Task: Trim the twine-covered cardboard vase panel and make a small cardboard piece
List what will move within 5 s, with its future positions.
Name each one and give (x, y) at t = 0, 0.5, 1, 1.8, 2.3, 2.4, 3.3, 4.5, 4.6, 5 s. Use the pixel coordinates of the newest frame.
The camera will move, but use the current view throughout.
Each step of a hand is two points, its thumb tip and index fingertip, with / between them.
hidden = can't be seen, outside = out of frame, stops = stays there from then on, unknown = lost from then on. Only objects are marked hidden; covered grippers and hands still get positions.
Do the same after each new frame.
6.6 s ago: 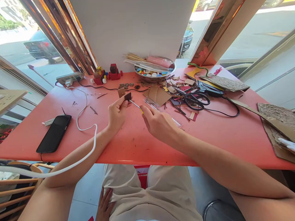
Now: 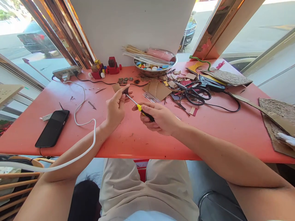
small folded cardboard piece: (122, 90) (123, 90) (129, 94) (132, 94) (130, 91) (129, 90) (128, 89) (128, 95) stops
yellow and black screwdriver: (139, 107) (140, 107) (139, 106) (139, 107) (141, 103) (140, 103) (137, 104) (138, 115) (141, 109) (137, 114)
left hand: (125, 93)/(131, 86) (127, 96)/(134, 87) (133, 103)/(142, 99) (135, 101)/(141, 101) (133, 100)/(142, 96) (133, 100)/(141, 97) (133, 99)/(140, 96) (129, 107)/(146, 104) stops
right hand: (136, 106)/(130, 112) (137, 104)/(130, 111) (135, 107)/(135, 112) (133, 109)/(134, 114) (137, 105)/(139, 107) (135, 107)/(135, 107) (133, 105)/(137, 111) (133, 114)/(141, 122) (134, 113)/(143, 117) (129, 110)/(139, 121)

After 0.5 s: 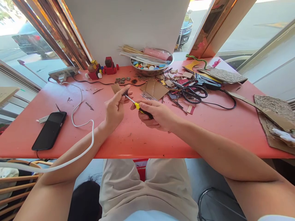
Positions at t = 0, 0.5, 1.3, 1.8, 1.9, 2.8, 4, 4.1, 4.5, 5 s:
small folded cardboard piece: (120, 90) (126, 94) (129, 94) (126, 91) (126, 90) (124, 89) (125, 95) (126, 92) (126, 94) (129, 93)
yellow and black screwdriver: (137, 106) (137, 106) (136, 107) (139, 102) (137, 103) (134, 104) (135, 114) (138, 109) (134, 114) (136, 107)
left hand: (124, 96)/(131, 87) (130, 103)/(139, 98) (132, 101)/(139, 100) (130, 99)/(139, 95) (130, 100)/(138, 96) (129, 99)/(137, 96) (126, 107)/(143, 103) (128, 106)/(144, 102) (128, 106)/(144, 103) (130, 102)/(141, 99)
right hand: (135, 104)/(128, 111) (133, 107)/(133, 112) (130, 109)/(132, 114) (135, 105)/(136, 106) (132, 107)/(133, 107) (130, 105)/(135, 111) (130, 114)/(138, 122) (131, 113)/(140, 116) (126, 109)/(136, 120) (129, 108)/(137, 117)

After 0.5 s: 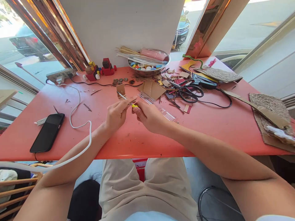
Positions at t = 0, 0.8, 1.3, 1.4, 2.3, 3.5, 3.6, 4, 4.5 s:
small folded cardboard piece: (123, 95) (126, 94) (123, 92) (123, 91) (121, 89) (121, 96) (122, 93) (123, 95) (126, 94)
yellow and black screwdriver: (134, 106) (134, 107) (136, 103) (135, 104) (132, 104) (132, 115) (135, 109) (131, 114) (133, 108)
left hand: (128, 103)/(137, 99) (129, 102)/(136, 101) (127, 100)/(136, 96) (126, 100)/(135, 97) (126, 100)/(134, 96) (123, 108)/(139, 104) (125, 107)/(141, 102) (125, 107)/(141, 104) (127, 103)/(138, 99)
right hand: (130, 107)/(130, 113) (128, 109)/(129, 114) (132, 105)/(134, 107) (130, 107)/(131, 107) (127, 105)/(132, 111) (126, 114)/(135, 122) (128, 113)/(137, 117) (123, 110)/(134, 121) (127, 109)/(134, 117)

